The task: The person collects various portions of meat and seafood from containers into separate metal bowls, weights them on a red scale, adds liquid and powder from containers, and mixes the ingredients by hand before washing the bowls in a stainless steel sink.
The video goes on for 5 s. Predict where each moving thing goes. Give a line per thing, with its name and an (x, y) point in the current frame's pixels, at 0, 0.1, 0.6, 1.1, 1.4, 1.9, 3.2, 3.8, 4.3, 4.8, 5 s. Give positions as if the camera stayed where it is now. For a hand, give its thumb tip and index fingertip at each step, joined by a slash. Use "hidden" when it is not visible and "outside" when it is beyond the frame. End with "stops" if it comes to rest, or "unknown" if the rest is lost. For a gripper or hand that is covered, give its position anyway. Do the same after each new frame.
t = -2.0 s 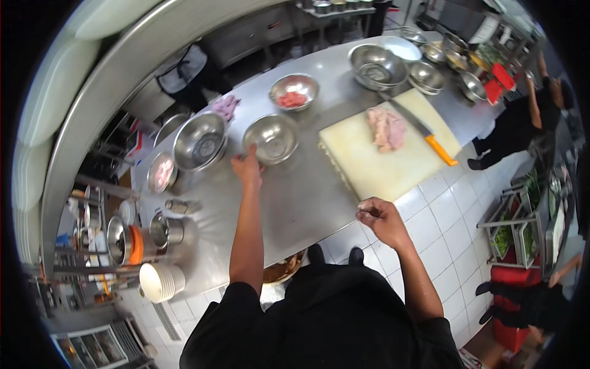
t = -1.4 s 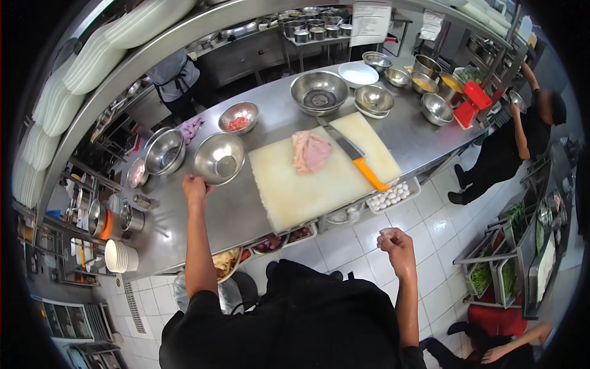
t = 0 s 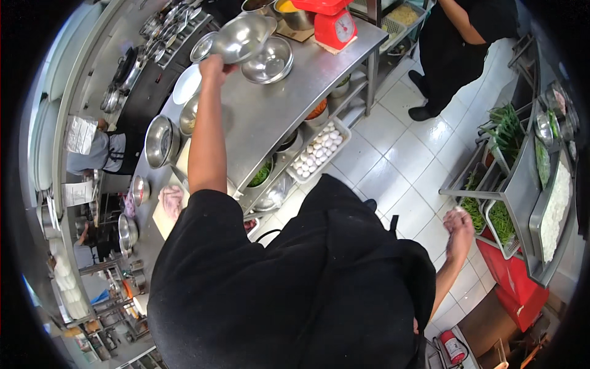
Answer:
steel mixing bowl: (242, 38) (247, 25) (486, 113) (535, 98) (520, 59) (480, 48) (499, 13) hidden hidden (556, 84) (556, 81)
left hand: (225, 54)/(228, 53) (224, 47)/(226, 48) (452, 100)/(449, 93) (527, 87)/(525, 81) (510, 51)/(508, 51) (469, 45)/(466, 44) (483, 12)/(482, 10) unknown
right hand: (455, 213)/(454, 210) (470, 203)/(468, 199) (519, 182)/(518, 180) (520, 236)/(517, 235) (545, 182)/(543, 181) (559, 122)/(558, 123) unknown

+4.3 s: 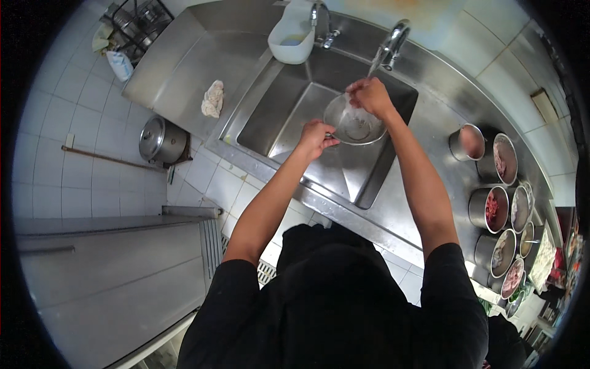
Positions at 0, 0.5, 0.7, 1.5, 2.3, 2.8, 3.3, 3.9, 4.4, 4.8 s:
steel mixing bowl: (355, 120) (362, 120) (363, 126) (343, 140) (394, 175) (490, 204) (506, 203) (512, 208) (520, 220) (493, 235)
handful of white squid pieces: hidden hidden hidden hidden hidden (504, 197) (508, 199) (549, 202) (517, 223) (489, 238)
chrome faucet handle: (384, 65) (384, 65) (384, 65) (394, 74) (393, 60) stops
left hand: (334, 127)/(329, 124) (343, 107)/(344, 102) (339, 126)/(335, 123) (331, 132)/(339, 128) (362, 171)/(365, 164) (471, 204)/(472, 198) (492, 203)/(491, 197) (502, 207)/(501, 200) (507, 221)/(506, 215) (475, 243)/(471, 240)
right hand: (352, 90)/(354, 95) (354, 73)/(356, 74) (361, 95)/(365, 96) (386, 64)/(393, 68) (504, 195)/(508, 198) (502, 196)/(506, 193) (511, 200)/(514, 196) (551, 203)/(552, 197) (529, 226)/(530, 214) (546, 232)/(546, 227)

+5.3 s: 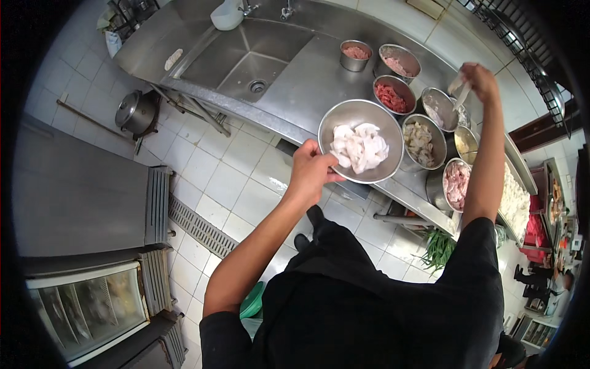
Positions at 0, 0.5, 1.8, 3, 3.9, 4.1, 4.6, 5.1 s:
steel mixing bowl: (360, 141) (393, 134) (422, 144) (391, 271) (405, 188) (374, 193) (321, 241) (313, 281)
handful of white squid pieces: (359, 147) (392, 141) (416, 152) (391, 274) (403, 192) (369, 197) (311, 245) (299, 279)
left hand: (337, 157)/(328, 153) (376, 154)/(367, 152) (411, 163)/(405, 163) (383, 287)/(375, 296) (394, 212)/(386, 217) (374, 219)/(367, 226) (328, 260)/(325, 270) (322, 294)/(319, 304)
right hand: (464, 71)/(463, 71) (422, 107)/(413, 96) (419, 145)/(416, 137) (439, 226)/(423, 224) (438, 105)/(434, 97) (373, 187)/(371, 160) (320, 238)/(300, 238) (304, 269)/(287, 272)

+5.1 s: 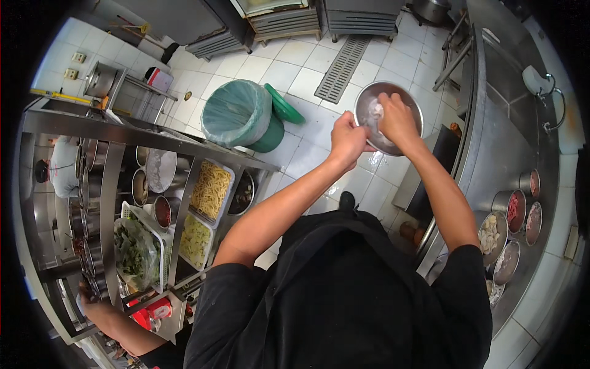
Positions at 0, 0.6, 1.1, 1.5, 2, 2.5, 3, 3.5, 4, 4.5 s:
steel mixing bowl: (388, 118) (337, 123) (286, 143) (248, 162) (319, 131) (443, 160) (480, 192) (422, 148) (265, 156) (259, 155)
handful of white squid pieces: (375, 114) (333, 123) (282, 146) (249, 163) (323, 130) (444, 160) (479, 189) (419, 144) (264, 153) (260, 151)
left hand: (369, 131)/(359, 127) (322, 142)/(314, 137) (275, 167)/(265, 164) (245, 187)/(236, 188) (296, 149)/(290, 141) (416, 151)/(416, 141) (462, 180)/(463, 171) (399, 153)/(395, 143) (246, 178)/(246, 175) (249, 182)/(248, 173)
right hand: (386, 118)/(383, 102) (353, 116)/(339, 101) (288, 128)/(280, 122) (236, 131)/(229, 125) (431, 109)/(432, 104) (492, 261)/(495, 260) (537, 271)/(541, 262) (454, 139)/(450, 128) (162, 192)/(159, 190) (209, 159)/(209, 158)

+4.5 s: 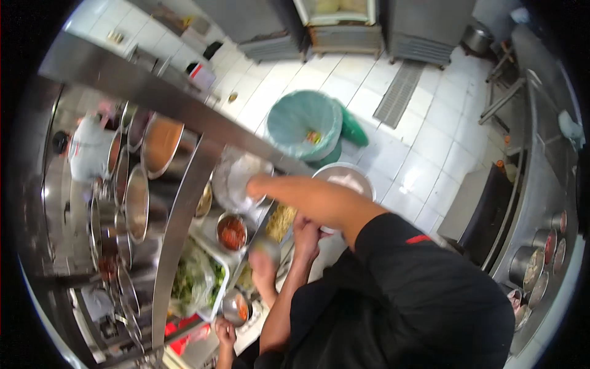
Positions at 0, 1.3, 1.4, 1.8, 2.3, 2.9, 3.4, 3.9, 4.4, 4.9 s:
steel mixing bowl: (344, 187) (464, 113) (471, 123) (464, 128) (459, 133) (456, 132) (428, 118) (368, 142) (358, 148) (342, 117)
handful of white squid pieces: (345, 184) (448, 112) (457, 123) (459, 128) (452, 129) (447, 128) (428, 119) (367, 144) (356, 150) (343, 120)
left hand: (333, 217)/(332, 207) (449, 128)/(442, 120) (457, 133)/(451, 126) (454, 142)/(448, 135) (447, 149)/(442, 142) (441, 148)/(437, 139) (415, 137)/(408, 130) unknown
right hand: (265, 187)/(263, 186) (454, 115)/(454, 93) (462, 118)/(461, 100) (464, 143)/(467, 121) (459, 142)/(462, 118) (450, 140)/(451, 122) (444, 116)/(441, 100) (394, 141)/(387, 141) (386, 148)/(376, 146) (375, 116)/(369, 120)

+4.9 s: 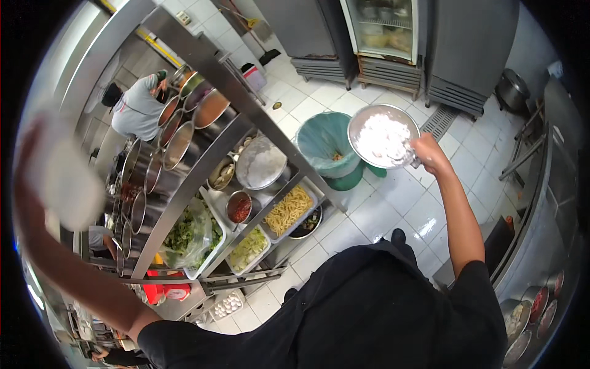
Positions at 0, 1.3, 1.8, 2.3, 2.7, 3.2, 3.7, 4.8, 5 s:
steel mixing bowl: (383, 137) (387, 137) (383, 140) (373, 139) (369, 135) (390, 136) (405, 147) (532, 242) (537, 244)
handful of white squid pieces: (383, 139) (388, 139) (385, 142) (374, 140) (370, 137) (389, 138) (404, 149) (528, 236) (535, 239)
translucent white squeeze bottle: (66, 175) (343, 131) (335, 145) (332, 155) (323, 152) hidden (37, 164) hidden hidden
left hand: (56, 116)/(49, 101) (360, 130)/(355, 125) (360, 145)/(357, 142) (341, 157)/(334, 149) (344, 151)/(311, 139) unknown
right hand: (411, 145)/(405, 147) (408, 142)/(405, 143) (403, 145)/(399, 144) (391, 143)/(387, 143) (387, 139)/(381, 138) (405, 145)/(400, 143) (420, 159)/(415, 157) (521, 242)/(534, 234) (533, 247)/(537, 247)

